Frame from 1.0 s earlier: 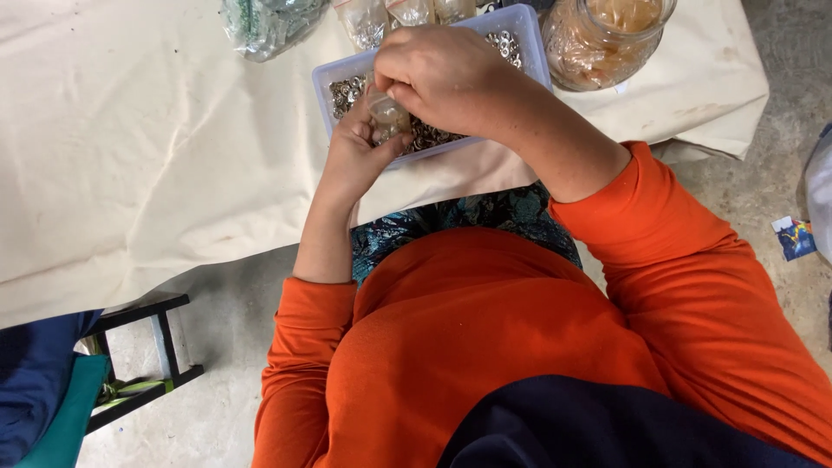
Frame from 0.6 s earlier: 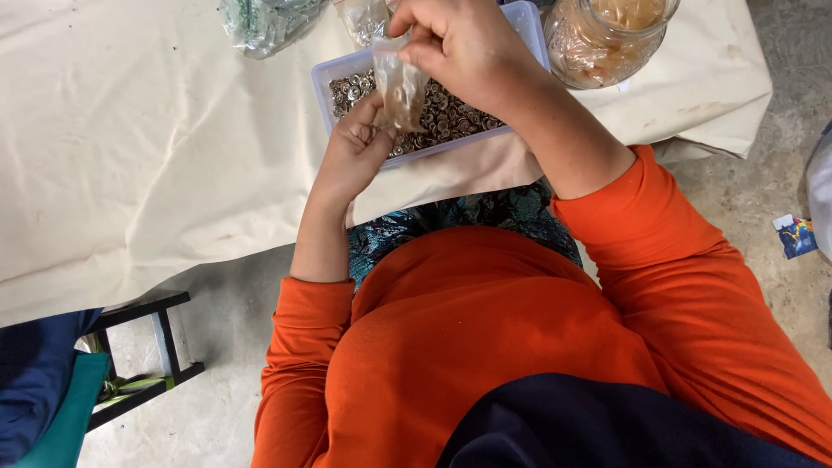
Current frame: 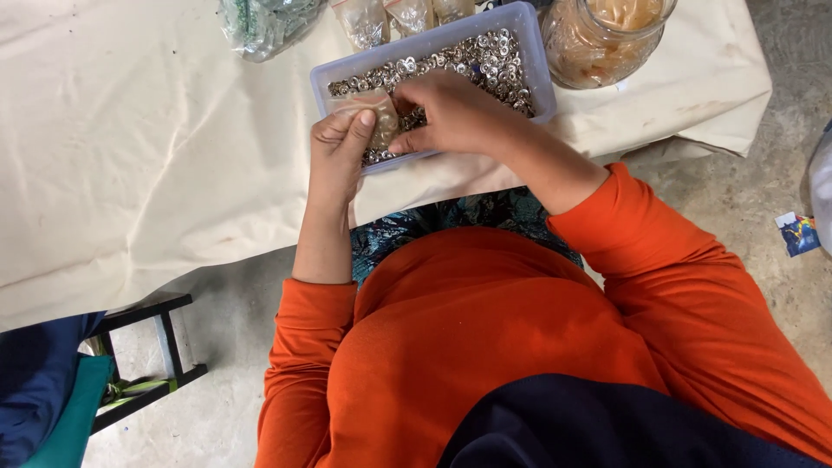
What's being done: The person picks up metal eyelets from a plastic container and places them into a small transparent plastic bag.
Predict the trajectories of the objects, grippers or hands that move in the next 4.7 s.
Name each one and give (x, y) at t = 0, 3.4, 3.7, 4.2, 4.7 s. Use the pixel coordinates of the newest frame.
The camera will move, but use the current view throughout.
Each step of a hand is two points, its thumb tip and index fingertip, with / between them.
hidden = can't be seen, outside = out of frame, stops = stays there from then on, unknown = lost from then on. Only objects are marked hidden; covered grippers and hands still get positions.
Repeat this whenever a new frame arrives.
small transparent plastic bag: hidden (476, 41) (414, 97) (412, 134) (402, 157)
left hand: (372, 115)/(381, 115) (400, 144)/(376, 84) (391, 128)/(397, 118) (396, 139)/(385, 148) (400, 160)/(404, 117)
right hand: (392, 146)/(402, 117) (500, 18)/(496, 23) (461, 67)/(455, 82) (426, 131)/(425, 75) (413, 143)/(419, 128)

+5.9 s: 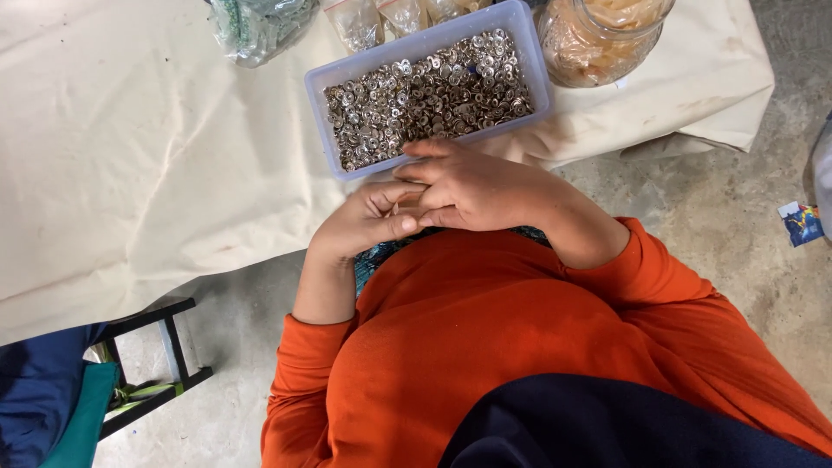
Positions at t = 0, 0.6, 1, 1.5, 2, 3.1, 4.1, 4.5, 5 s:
small transparent plastic bag: (406, 211) (409, 224) (395, 212) (341, 140) (367, 108) stops
pinch of metal eyelets: hidden hidden hidden hidden (426, 67) (400, 60) (386, 56) (387, 53) (383, 70)
left hand: (416, 226)/(433, 195) (407, 240)/(424, 207) (391, 206)/(411, 200) (346, 147)/(337, 107) (379, 115)/(362, 80) (386, 112)/(370, 77) (385, 111)/(369, 79) (385, 110)/(370, 78) (384, 109)/(375, 83)
right hand: (417, 228)/(422, 216) (425, 236)/(415, 236) (418, 219)/(398, 218) (428, 144)/(396, 113) (418, 83)/(408, 75) (391, 68)/(370, 63) (385, 68)/(364, 74) (387, 64)/(362, 69) (389, 74)/(360, 88)

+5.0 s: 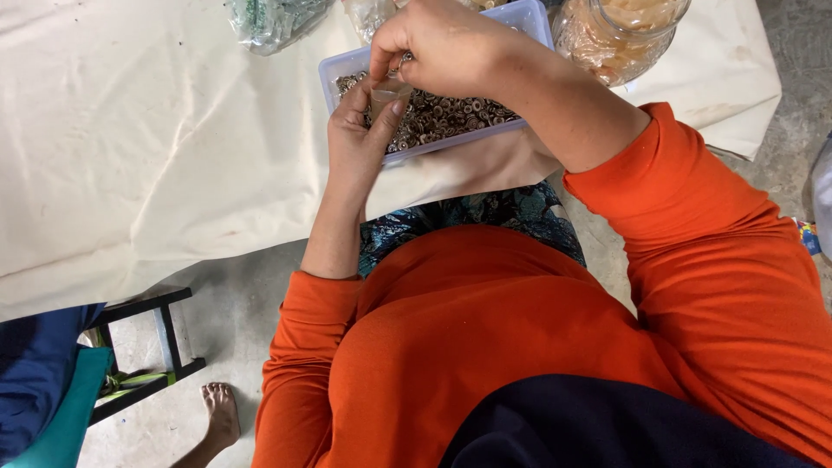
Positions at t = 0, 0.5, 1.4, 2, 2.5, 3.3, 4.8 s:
pinch of metal eyelets: (402, 62) (390, 76) hidden hidden hidden hidden hidden
pinch of metal eyelets: hidden hidden (432, 63) (403, 52) (402, 56) (403, 49) hidden
right hand: (407, 67)/(378, 79) (397, 72)/(372, 88) (431, 67)/(424, 61) (400, 63)/(387, 64) (404, 70)/(388, 68) (400, 65)/(384, 64) (442, 90)/(432, 82)

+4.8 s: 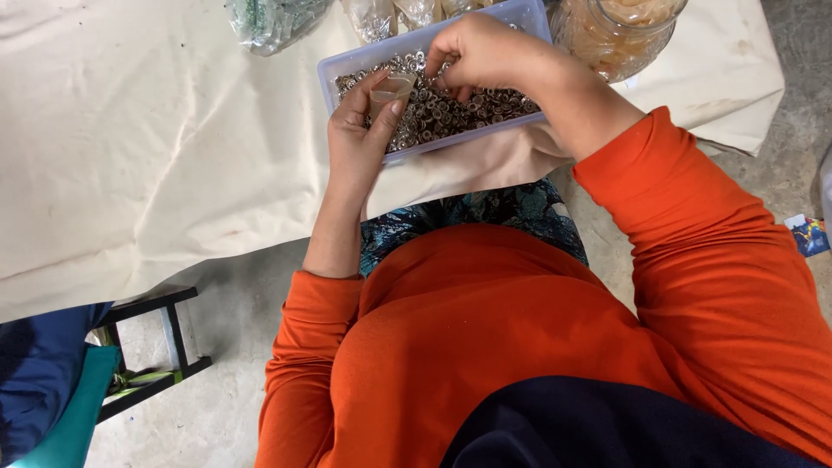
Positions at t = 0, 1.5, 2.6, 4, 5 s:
right hand: (439, 87)/(429, 79) (403, 78)/(379, 85) (425, 57)/(411, 51) (403, 69)/(380, 77) (405, 55)/(391, 65)

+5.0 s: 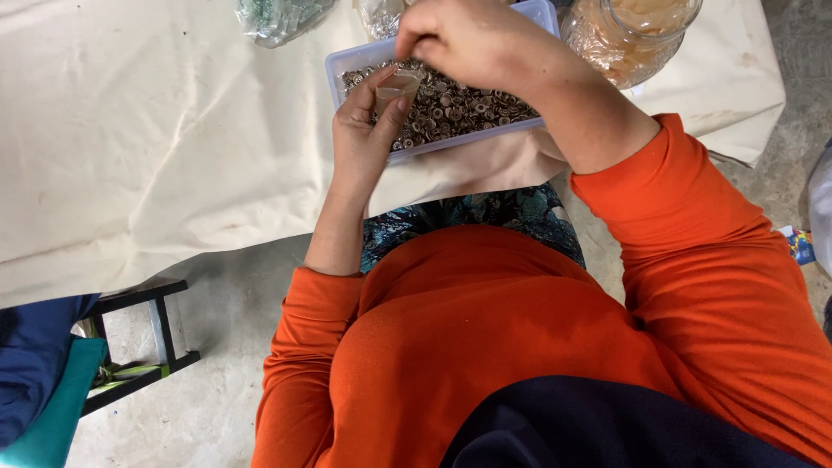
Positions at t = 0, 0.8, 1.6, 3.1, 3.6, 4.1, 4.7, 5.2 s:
small transparent plastic bag: (395, 95) (400, 92) (399, 92) (398, 93) (396, 97) (395, 98) (390, 102) (413, 89)
left hand: (406, 98)/(396, 68) (409, 97)/(399, 66) (410, 96)/(400, 65) (408, 95)/(399, 67) (407, 95)/(400, 68) (407, 95)/(404, 76) (402, 98)/(397, 66) (423, 116)/(425, 99)
right hand: (420, 51)/(405, 60) (452, 49)/(434, 51) (412, 61)/(396, 61) (412, 58)/(388, 65) (413, 61)/(390, 69) (389, 59)/(372, 64) (414, 93)/(416, 89) (403, 62)/(387, 36)

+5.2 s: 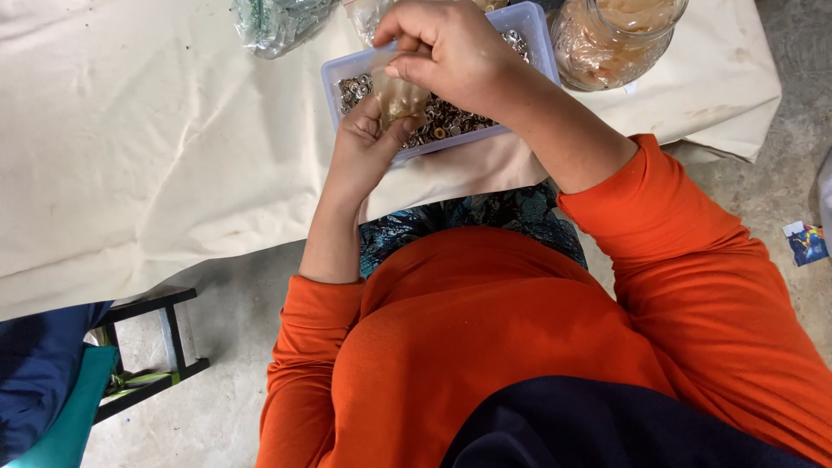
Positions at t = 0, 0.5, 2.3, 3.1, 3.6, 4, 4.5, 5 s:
small transparent plastic bag: (400, 94) (378, 110) (302, 32) stops
small transparent plastic bag: hidden hidden outside (438, 137) (440, 193) (437, 234) (411, 209) (348, 124)
left hand: (415, 119)/(416, 103) (381, 106)/(393, 96) (421, 154)/(432, 124) (429, 147)/(443, 136) (448, 195)/(447, 189) (451, 244)/(469, 226) (436, 222)/(444, 195) (356, 132)/(343, 94)
right hand: (391, 68)/(376, 44) (425, 121)/(411, 93) outside (481, 137)/(481, 122) (457, 190)/(458, 186) (458, 256)/(456, 255) (444, 182)/(434, 181) (434, 112)/(394, 102)

